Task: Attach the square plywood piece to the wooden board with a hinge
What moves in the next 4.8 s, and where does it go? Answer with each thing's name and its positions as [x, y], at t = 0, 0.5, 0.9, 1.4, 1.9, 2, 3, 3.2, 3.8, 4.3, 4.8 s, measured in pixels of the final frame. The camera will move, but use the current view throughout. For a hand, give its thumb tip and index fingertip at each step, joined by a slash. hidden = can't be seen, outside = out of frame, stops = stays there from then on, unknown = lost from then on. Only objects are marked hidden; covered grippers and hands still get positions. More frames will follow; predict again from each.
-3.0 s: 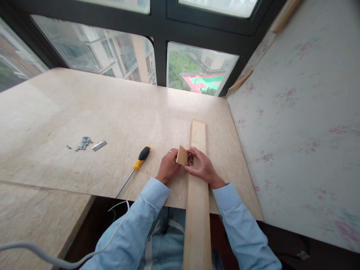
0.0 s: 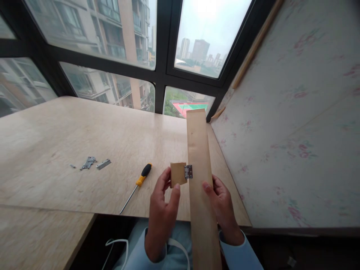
long wooden board: [201, 186] [196, 189] [197, 190] [200, 185] [196, 184] [199, 182] [193, 183] [194, 184] [200, 188] [203, 195] [211, 195]
square plywood piece with hinge: [178, 173] [191, 171] [184, 173] [175, 174] [187, 176] [189, 175] [181, 182] [182, 182] [174, 175] [180, 172] [200, 176]
left hand: [178, 183]/[172, 169] [199, 196]/[200, 176] [184, 187]/[184, 176] [173, 180]/[171, 181] [188, 195]/[190, 184] [190, 194]/[191, 182] [182, 198]/[182, 187] [184, 198]/[183, 187] [169, 181]/[166, 182] [175, 182]/[175, 184] [193, 168]/[184, 157]
right hand: [204, 182]/[203, 174] [198, 183]/[196, 175] [200, 185]/[198, 177] [205, 187]/[202, 179] [197, 186]/[199, 177] [198, 186]/[200, 177] [196, 190]/[200, 180] [196, 190]/[200, 180] [205, 187]/[202, 178] stops

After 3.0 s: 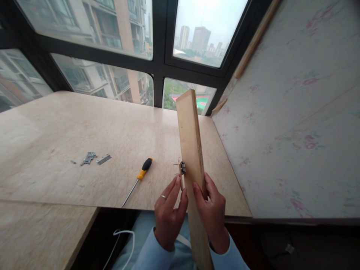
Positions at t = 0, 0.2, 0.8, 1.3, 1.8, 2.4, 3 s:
long wooden board: [194, 176] [195, 177] [201, 181] [203, 188] [212, 188] [216, 191] [207, 191]
square plywood piece with hinge: [182, 175] [183, 175] [174, 168] [180, 166] [199, 170] [202, 157] [197, 175]
left hand: [183, 191]/[182, 181] [184, 191]/[184, 180] [169, 175]/[167, 175] [175, 176]/[175, 177] [193, 161]/[184, 150] [181, 158]/[184, 156] [189, 163]/[190, 155]
right hand: [197, 183]/[201, 173] [197, 183]/[201, 173] [206, 180]/[203, 171] [207, 177]/[202, 173] [204, 178]/[199, 173] [200, 179]/[196, 172] [201, 177]/[195, 177]

